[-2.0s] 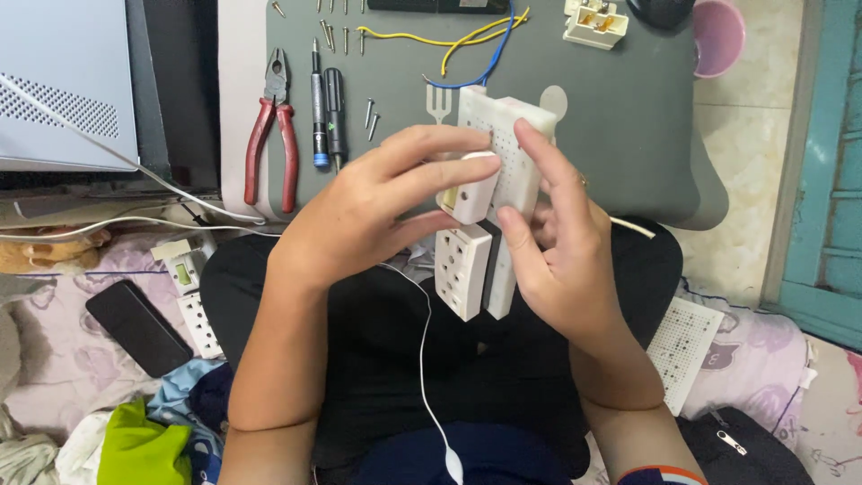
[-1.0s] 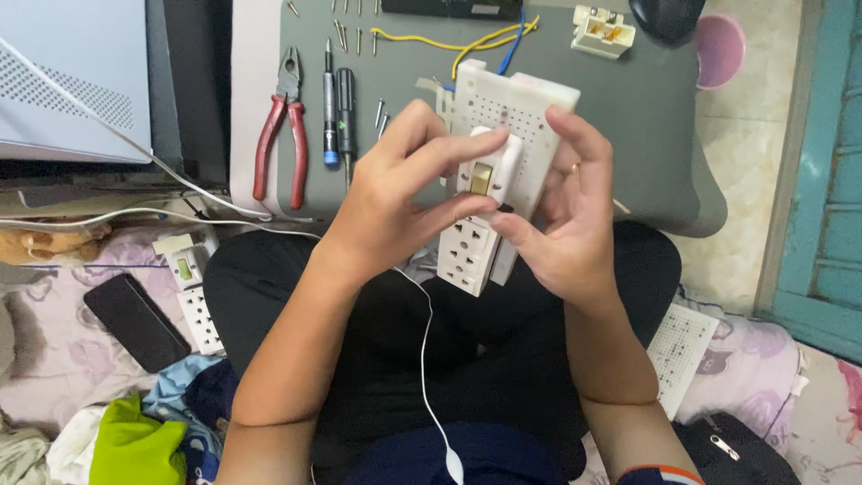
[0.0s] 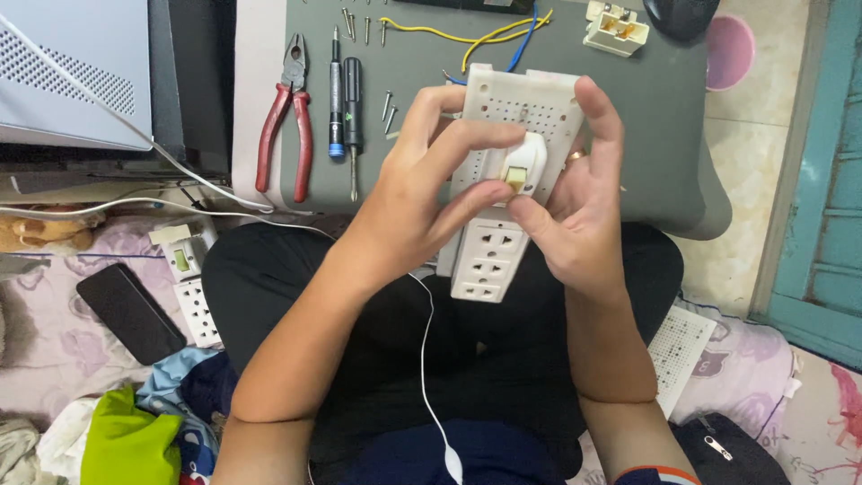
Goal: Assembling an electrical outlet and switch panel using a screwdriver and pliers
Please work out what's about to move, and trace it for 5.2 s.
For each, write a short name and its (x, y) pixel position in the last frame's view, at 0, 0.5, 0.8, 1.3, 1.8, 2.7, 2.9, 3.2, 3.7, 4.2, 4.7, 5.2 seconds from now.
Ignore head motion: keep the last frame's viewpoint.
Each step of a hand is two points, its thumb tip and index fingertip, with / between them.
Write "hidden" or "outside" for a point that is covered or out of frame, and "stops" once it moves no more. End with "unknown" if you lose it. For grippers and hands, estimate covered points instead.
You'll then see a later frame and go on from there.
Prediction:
white switch and outlet panel: (509, 186) (511, 190) (510, 194) (515, 195) (517, 197) (508, 194) (509, 193) (506, 194) (523, 191) (640, 225) (629, 245) (602, 250)
left hand: (508, 183)/(514, 134) (503, 194)/(516, 136) (505, 206)/(517, 139) (508, 201)/(526, 139) (507, 211)/(526, 157) (498, 204)/(518, 149) (497, 204)/(517, 149) (496, 201)/(516, 146) (479, 188)/(497, 126) (359, 74)/(383, 80) (538, 245)/(557, 230) (523, 227)/(526, 229)
right hand: (510, 190)/(587, 86) (518, 194)/(583, 90) (522, 200)/(583, 90) (524, 197)/(580, 96) (524, 208)/(589, 109) (510, 199)/(583, 81) (508, 199)/(583, 79) (512, 189)/(571, 82) (522, 185)/(591, 80) (660, 177)/(619, 70) (652, 182)/(615, 101) (633, 202)/(610, 103)

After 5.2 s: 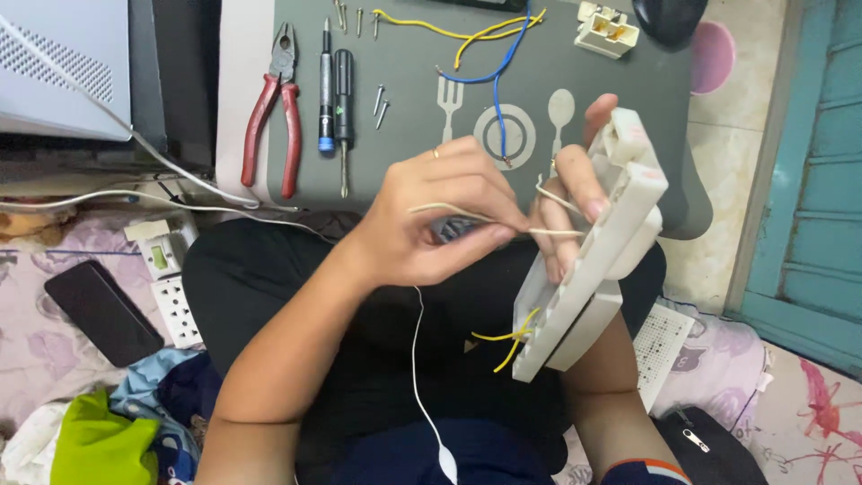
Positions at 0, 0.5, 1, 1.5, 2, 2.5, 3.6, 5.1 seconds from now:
white switch and outlet panel: (595, 249) (525, 230) (533, 202) (519, 198) (515, 207) (495, 192) (488, 179) (481, 182)
left hand: (519, 226)/(521, 227) (508, 216)/(518, 205) (451, 192)/(446, 68) (518, 218)/(528, 157) (519, 227)/(515, 167) (500, 209)/(496, 141) (488, 174)/(477, 121) (501, 198)/(476, 129)
right hand: (624, 202)/(603, 103) (560, 263)/(562, 119) (546, 219)/(604, 83) (530, 197)/(577, 78) (526, 206)/(570, 85) (504, 206)/(540, 97) (522, 168)/(526, 100) (491, 187)/(505, 106)

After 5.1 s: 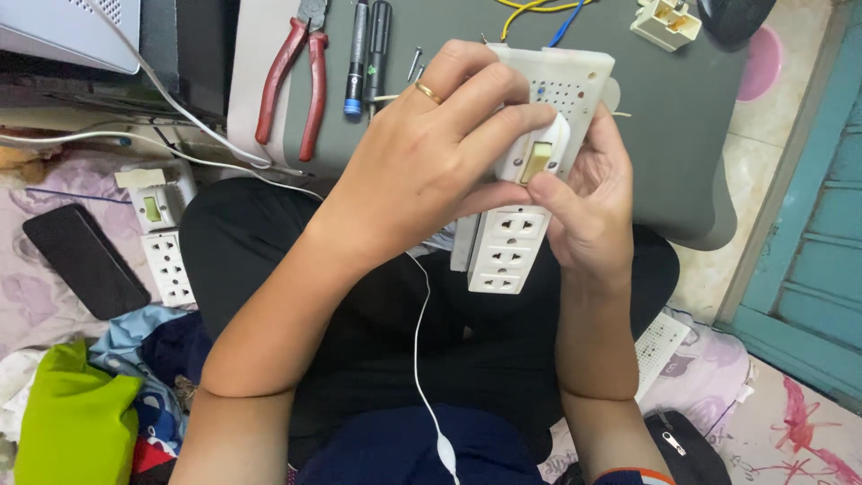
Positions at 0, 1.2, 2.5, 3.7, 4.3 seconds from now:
white switch and outlet panel: (528, 170) (582, 179) (565, 194) (551, 181) (576, 150)
left hand: (548, 189)/(538, 110) (522, 110)/(527, 124) (560, 194)/(587, 148) (532, 150)/(575, 131) (393, 47)/(395, 40)
right hand: (540, 177)/(560, 89) (593, 201)/(633, 94) (568, 214)/(596, 107) (563, 198)/(578, 99) (581, 156)/(630, 67)

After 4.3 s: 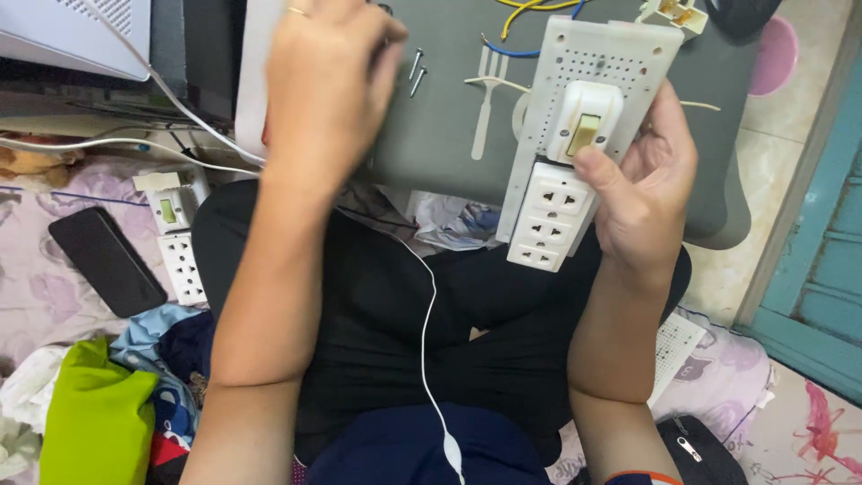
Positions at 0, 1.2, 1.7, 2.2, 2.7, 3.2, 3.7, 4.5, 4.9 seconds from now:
white switch and outlet panel: (576, 143) (554, 154) (551, 158) (561, 153) (570, 148) (576, 139) (594, 137) (565, 147) (567, 146)
black-handled screwdriver: (387, 60) (387, 60) (387, 60) (387, 60) (387, 60) (387, 60) (387, 60) (487, 175) (502, 163)
silver screw: (415, 63) hidden hidden (559, 144) (556, 137) (556, 131) (572, 123) (546, 131) (548, 128)
left hand: (394, 45)/(396, 38) (533, 152)/(529, 148) (529, 169)/(545, 161) (544, 162)/(534, 147) (546, 141)/(534, 139) (551, 141)/(542, 127) (391, 71)/(349, 63) (503, 185)/(480, 170) (511, 182)/(489, 170)
right hand: (581, 148)/(630, 58) (562, 162)/(588, 64) (562, 167)/(589, 72) (567, 159)/(615, 72) (560, 147)/(617, 75) (560, 145)/(638, 74) (584, 135)/(654, 62) (558, 141)/(611, 70) (560, 140)/(609, 75)

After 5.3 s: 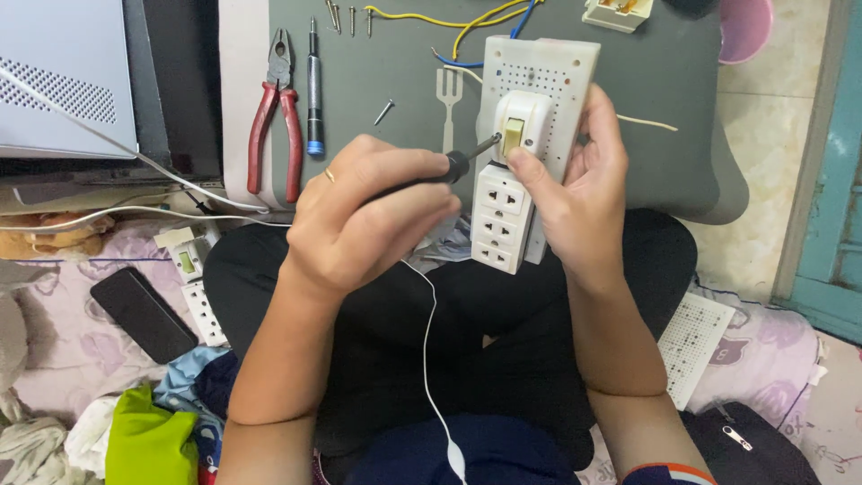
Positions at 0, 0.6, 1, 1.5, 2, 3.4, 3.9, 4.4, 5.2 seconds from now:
white switch and outlet panel: (527, 151) (528, 155) (537, 156) (543, 152) (535, 159) (515, 178) (509, 186) (519, 185) (472, 206)
black-handled screwdriver: (434, 175) (442, 173) (442, 168) (444, 164) (441, 166) (430, 190) hidden hidden (373, 237)
silver screw: (497, 136) (493, 146) (501, 144) (506, 139) (497, 148) (491, 174) hidden hidden (451, 200)
left hand: (452, 201)/(443, 186) (436, 196)/(458, 180) (437, 179)/(454, 155) (444, 182)/(453, 152) (437, 191)/(458, 172) (487, 180)/(483, 162) (482, 189)/(475, 180) (472, 178)/(488, 178) (355, 289)/(344, 261)
right hand: (512, 146)/(555, 80) (507, 156)/(558, 82) (517, 155)/(568, 83) (520, 152)/(581, 76) (519, 159)/(557, 80) (513, 178)/(530, 91) (518, 199)/(533, 100) (526, 189)/(535, 96) (466, 203)/(467, 132)

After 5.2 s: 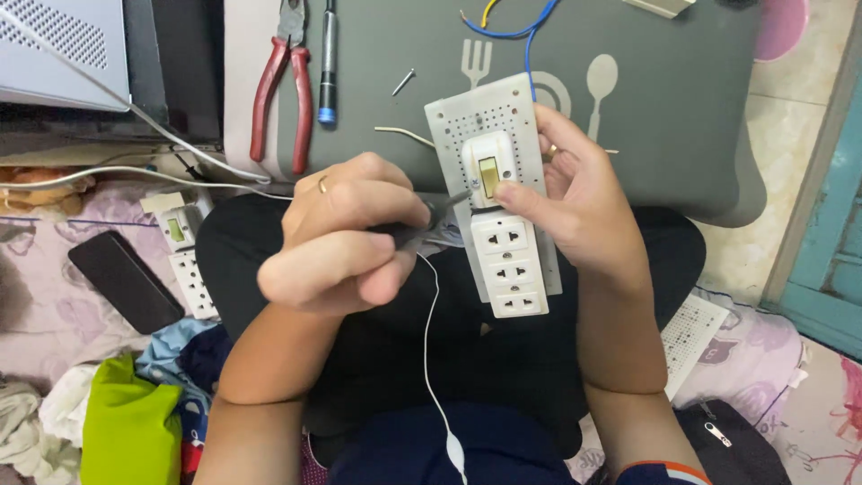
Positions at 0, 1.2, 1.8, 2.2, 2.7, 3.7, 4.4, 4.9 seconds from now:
white switch and outlet panel: (496, 193) (502, 188) (505, 190) (506, 189) (513, 187) (649, 169) (667, 204) (659, 121)
black-handled screwdriver: (415, 224) (471, 225) (479, 230) (475, 230) (475, 235) (251, 148) (414, 139) (419, 177)
silver screw: (474, 185) hidden hidden hidden hidden hidden hidden (613, 140)
left hand: (391, 280)/(372, 245) (503, 268)/(482, 250) (485, 247)/(508, 259) (473, 261)/(504, 270) (498, 259)/(506, 276) (204, 169)/(98, 110) (408, 146)/(430, 119) (369, 227)/(323, 190)
right hand: (492, 189)/(497, 112) (493, 178)/(503, 103) (500, 179)/(505, 112) (499, 181)/(502, 111) (513, 182)/(518, 102) (715, 132)/(581, 25) (669, 109)/(597, 63) (623, 141)/(755, 77)

